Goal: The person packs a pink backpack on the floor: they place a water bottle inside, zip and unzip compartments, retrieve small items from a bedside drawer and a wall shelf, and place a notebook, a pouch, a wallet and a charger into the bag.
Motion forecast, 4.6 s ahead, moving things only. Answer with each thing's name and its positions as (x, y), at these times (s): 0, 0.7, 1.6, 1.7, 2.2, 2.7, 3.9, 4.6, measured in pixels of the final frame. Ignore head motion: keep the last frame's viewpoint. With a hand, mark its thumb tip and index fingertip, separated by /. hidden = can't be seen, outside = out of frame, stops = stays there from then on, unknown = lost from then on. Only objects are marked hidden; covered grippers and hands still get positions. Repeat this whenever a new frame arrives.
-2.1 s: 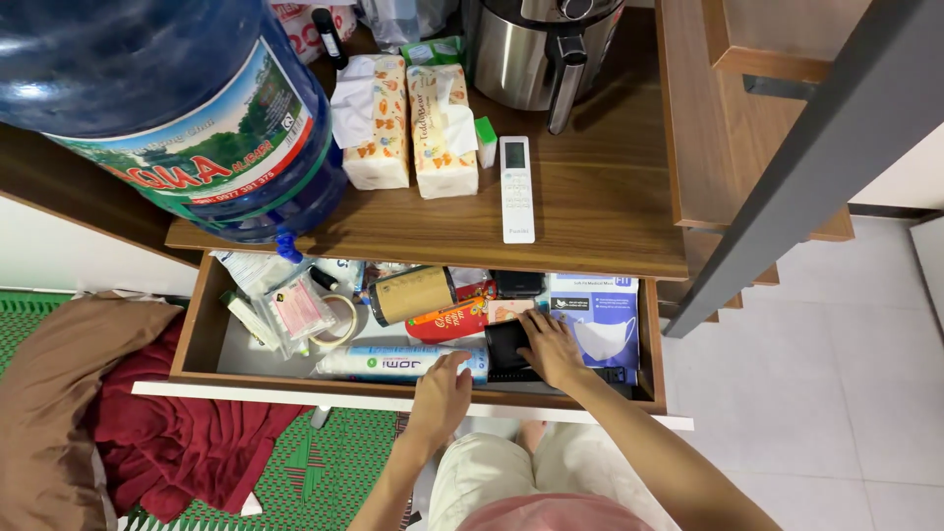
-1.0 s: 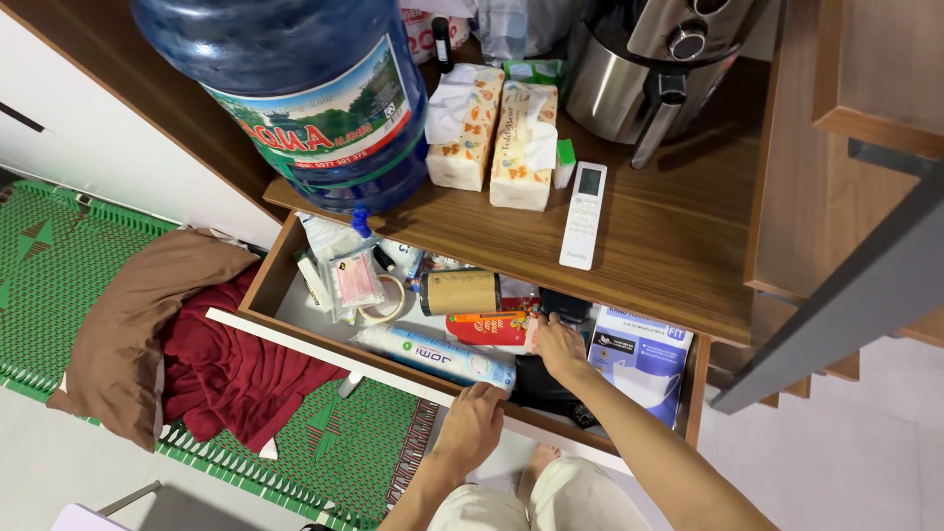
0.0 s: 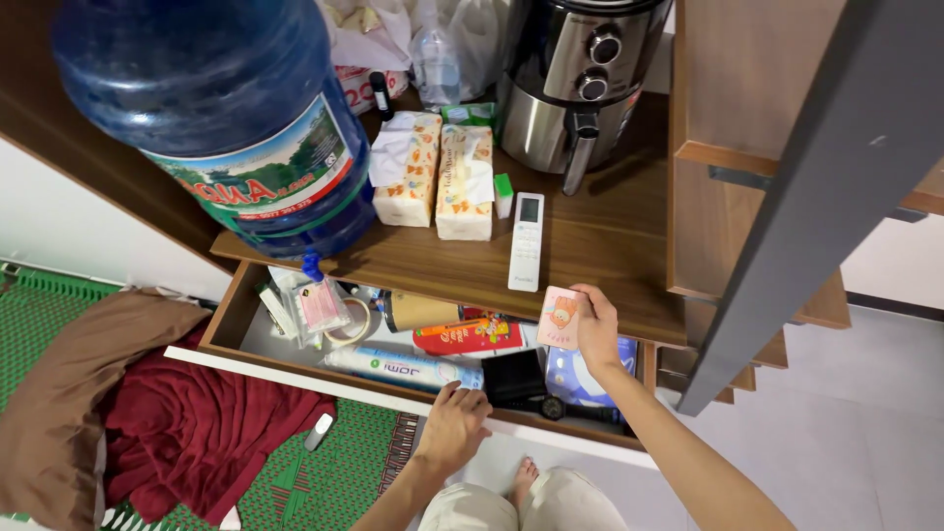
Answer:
wooden drawer with white front: (413, 372) (429, 318) (411, 313) (411, 313) (411, 313) (411, 313) hidden hidden
small pink card pack: (561, 317) (585, 318) (479, 316) (441, 331) outside outside outside outside
left hand: (487, 435)/(487, 415) (475, 340)/(509, 304) (485, 343)/(490, 332) (444, 338)/(459, 333) outside outside outside outside
right hand: (582, 295)/(571, 293) (598, 279)/(580, 294) (498, 281)/(493, 289) (452, 282)/(449, 298) (266, 404)/(269, 398) outside outside outside

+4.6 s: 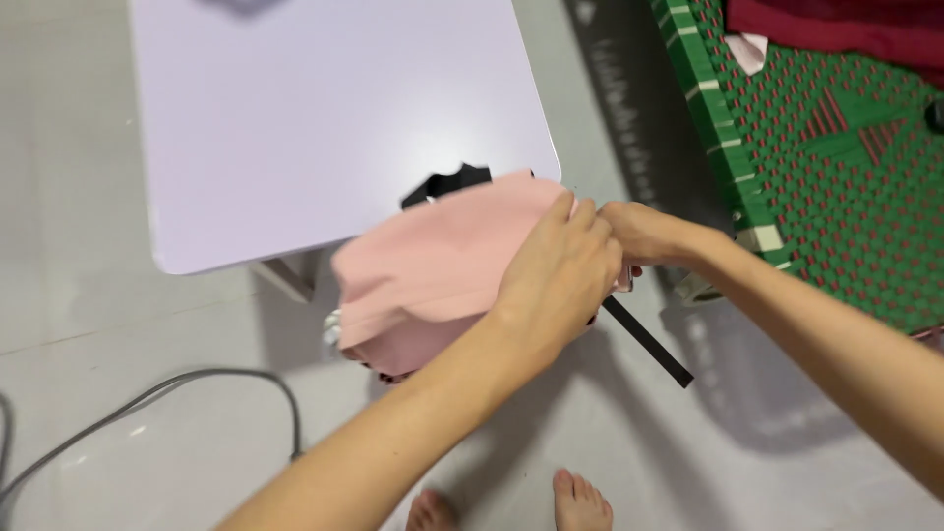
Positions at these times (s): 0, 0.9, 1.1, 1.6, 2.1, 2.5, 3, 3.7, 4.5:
pink backpack: (457, 277) (458, 269) (454, 267) (467, 264) (484, 252) (489, 253) (475, 272) (473, 293) (438, 295)
left hand: (577, 298)/(583, 266) (579, 266)/(587, 256) (571, 267)/(582, 262) (476, 284)/(508, 246) (398, 369)/(385, 377) (400, 373)/(389, 377) (367, 372)/(335, 349) (287, 360)/(299, 343) (385, 260)/(353, 194)
right hand: (601, 266)/(606, 266) (562, 284)/(544, 265) (529, 274)/(517, 243) (557, 279)/(546, 241) (577, 330)/(578, 331) (485, 289)/(492, 269) (565, 297)/(561, 272) (532, 208)/(524, 178) (430, 210)/(388, 162)

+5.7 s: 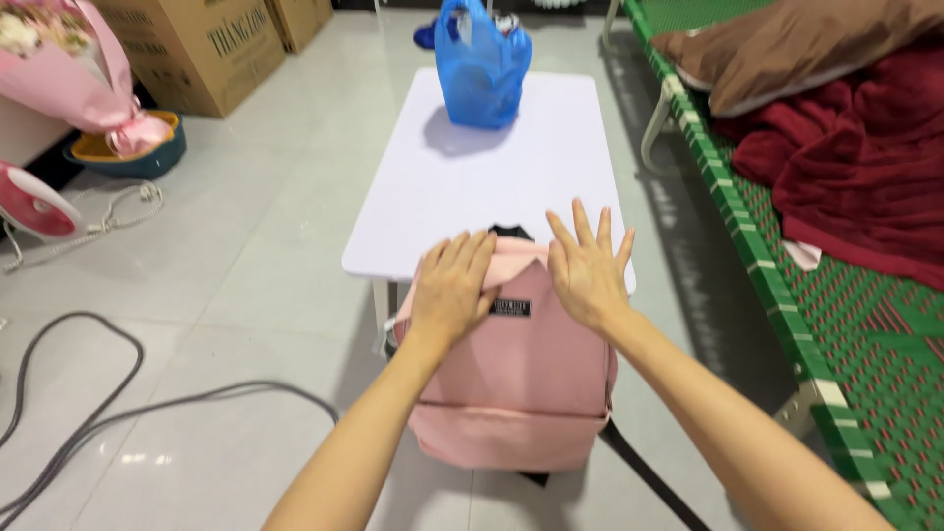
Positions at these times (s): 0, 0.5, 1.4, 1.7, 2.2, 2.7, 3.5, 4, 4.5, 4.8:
pink backpack: (509, 351) (508, 349) (504, 328) (497, 341) (497, 331) (497, 333) (493, 331) (502, 337) (499, 332) (490, 331)
left hand: (493, 285)/(489, 235) (492, 284)/(490, 236) (433, 272)/(414, 266) (435, 284)/(419, 267) (424, 286)/(418, 248) (479, 290)/(483, 270) (483, 285)/(488, 274) (487, 280)/(493, 279) (483, 284)/(489, 280) (441, 294)/(438, 286)
right hand: (554, 247)/(551, 215) (554, 282)/(562, 244) (569, 262)/(580, 269) (553, 271)/(566, 279) (576, 302)/(594, 278) (593, 394)/(599, 407) (598, 310)/(580, 316) (422, 362)/(419, 345) (378, 386)/(369, 372) (404, 376)/(398, 350)

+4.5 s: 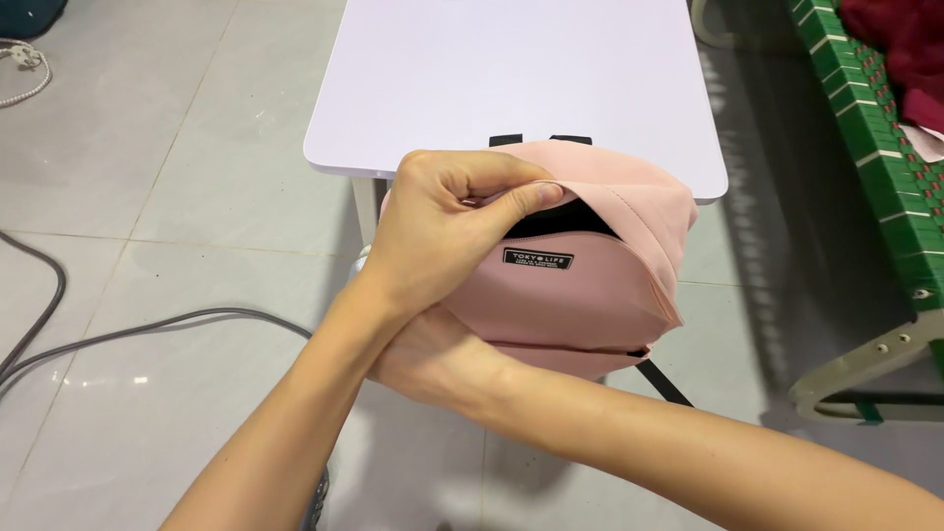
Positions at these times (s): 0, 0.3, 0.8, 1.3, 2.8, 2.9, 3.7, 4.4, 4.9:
pink backpack: (553, 265) (540, 264) (537, 261) (540, 257) (539, 315) (540, 314) (555, 293) (565, 303) (563, 314)
black and purple folded umbrella: hidden hidden hidden hidden (554, 303) (554, 303) (522, 318) (526, 326) (522, 329)
left hand: (546, 194)/(552, 186) (469, 210)/(465, 196) (415, 218)/(437, 199) (390, 250)/(396, 244) (512, 394)/(513, 372) (520, 371)/(510, 347) (496, 389)/(468, 389) (492, 383)/(467, 393) (480, 368)/(478, 382)
right hand: (373, 334)/(359, 315) (410, 324)/(399, 289) (401, 363)/(403, 361) (448, 379)/(444, 361) (587, 216)/(563, 212) (579, 222)/(558, 223) (559, 320)/(558, 281) (560, 350)/(540, 284) (552, 360)/(520, 283)

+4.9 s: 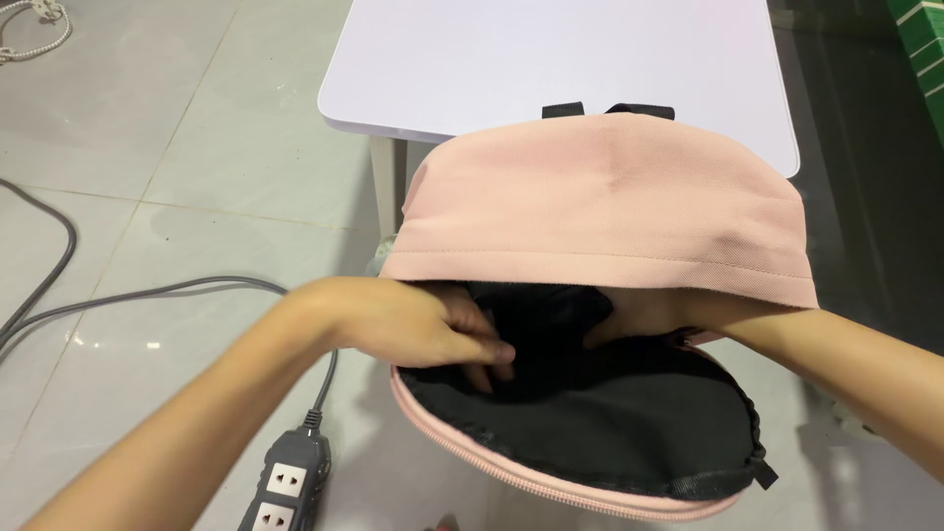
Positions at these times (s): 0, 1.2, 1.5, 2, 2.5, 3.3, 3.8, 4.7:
pink backpack: (597, 302) (590, 296) (601, 328) (588, 284) stops
black and purple folded umbrella: (546, 317) (518, 356) (535, 346) hidden hidden hidden hidden hidden
left hand: (501, 355)/(496, 371) (487, 194)/(541, 243) (492, 235)/(517, 283) unknown
right hand: (577, 352)/(547, 267) (570, 401)/(573, 361) (576, 379)/(592, 354) unknown

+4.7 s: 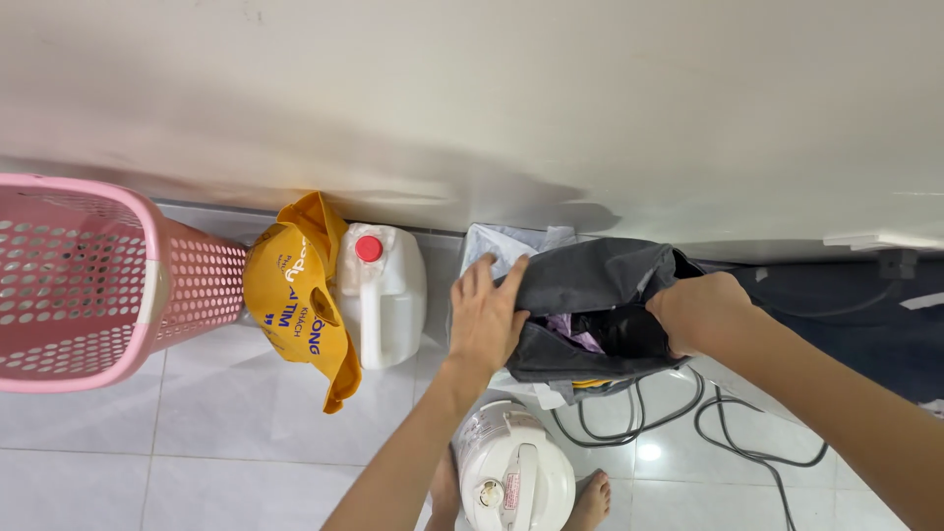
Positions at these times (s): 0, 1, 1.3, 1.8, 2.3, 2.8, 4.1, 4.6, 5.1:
black and purple folded umbrella: (608, 330) (588, 308) (598, 305) hidden hidden hidden hidden hidden hidden
gray fabric bag with handles: (590, 307) (605, 308) (620, 301) (659, 314) (711, 300) (761, 343) hidden hidden hidden
left hand: (524, 315)/(523, 268) (617, 248)/(623, 225) (619, 255)/(614, 215) (606, 249)/(588, 236) (623, 284)/(626, 257) (698, 419)/(722, 371) outside outside outside
right hand: (683, 350)/(664, 322) (616, 327)/(612, 302) (622, 314)/(630, 320) (705, 316)/(719, 333) (829, 349)/(852, 314) outside outside outside outside

